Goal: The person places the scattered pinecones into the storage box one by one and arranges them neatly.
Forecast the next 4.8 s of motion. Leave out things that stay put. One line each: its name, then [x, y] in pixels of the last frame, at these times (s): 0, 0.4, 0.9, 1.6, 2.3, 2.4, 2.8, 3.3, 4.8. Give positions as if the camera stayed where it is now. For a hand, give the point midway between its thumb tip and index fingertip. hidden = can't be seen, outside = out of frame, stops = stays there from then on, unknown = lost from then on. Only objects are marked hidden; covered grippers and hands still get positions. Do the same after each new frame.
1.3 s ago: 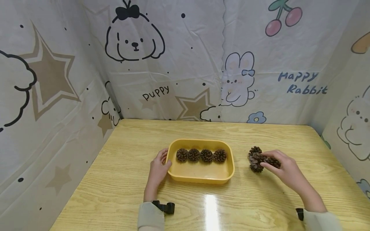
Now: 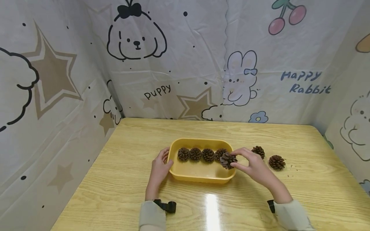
brown pinecone: [228, 160] [217, 163] [206, 165] [193, 166] [183, 168] stops
right hand: [228, 158] [218, 160] [206, 162] [193, 163] [183, 164] [182, 164] [180, 165] [180, 165] [192, 164]

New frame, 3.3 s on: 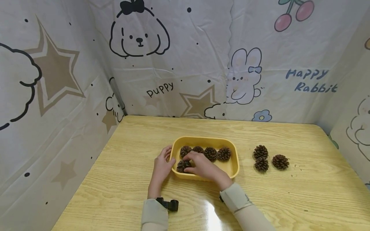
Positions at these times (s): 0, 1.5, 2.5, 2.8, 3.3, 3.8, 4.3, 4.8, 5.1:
right hand: [183, 164] [195, 163] [214, 158] [222, 155] [238, 152] [253, 151] [269, 151] [278, 153] [277, 155]

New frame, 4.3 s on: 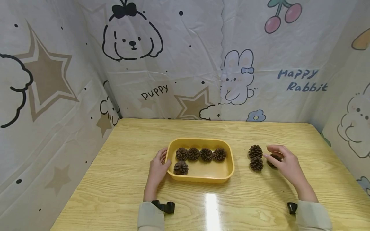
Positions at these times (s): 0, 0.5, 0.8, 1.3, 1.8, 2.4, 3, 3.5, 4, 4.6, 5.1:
brown pinecone: [274, 161] [274, 161] [274, 161] [273, 160] [273, 160] [275, 158] [270, 157] [266, 157] [258, 156] [250, 155] [243, 154]
right hand: [263, 150] [272, 152] [271, 154] [271, 158] [272, 157] [275, 155] [271, 155] [267, 154] [259, 154] [251, 153] [244, 152]

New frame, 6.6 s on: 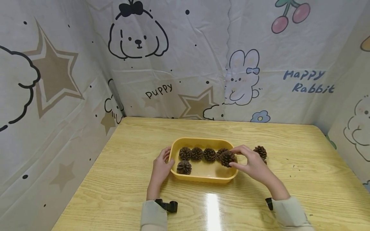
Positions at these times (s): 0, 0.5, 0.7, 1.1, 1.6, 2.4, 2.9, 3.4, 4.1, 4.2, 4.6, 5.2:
brown pinecone: [228, 159] [220, 162] [216, 163] [211, 166] [205, 167] [199, 168] stops
right hand: [228, 157] [220, 160] [217, 161] [211, 162] [205, 164] [199, 166] [197, 167] [197, 166] [200, 163] [202, 163] [210, 160] [224, 157]

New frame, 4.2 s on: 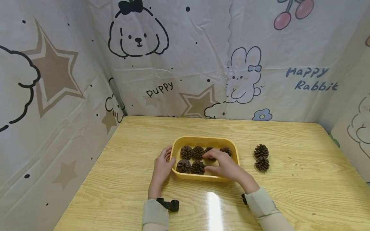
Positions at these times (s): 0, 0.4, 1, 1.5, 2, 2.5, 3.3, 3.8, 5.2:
right hand: [203, 161] [211, 159] [226, 155] [238, 156] [253, 157] [262, 158] stops

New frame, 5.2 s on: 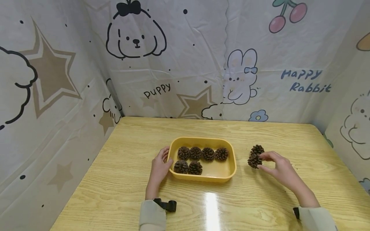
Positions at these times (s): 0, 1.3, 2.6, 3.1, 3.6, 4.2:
brown pinecone: [255, 161] [243, 159] [225, 161] [218, 163] [215, 166] [213, 168]
right hand: [257, 160] [245, 159] [226, 160] [220, 161] [217, 164] [214, 166]

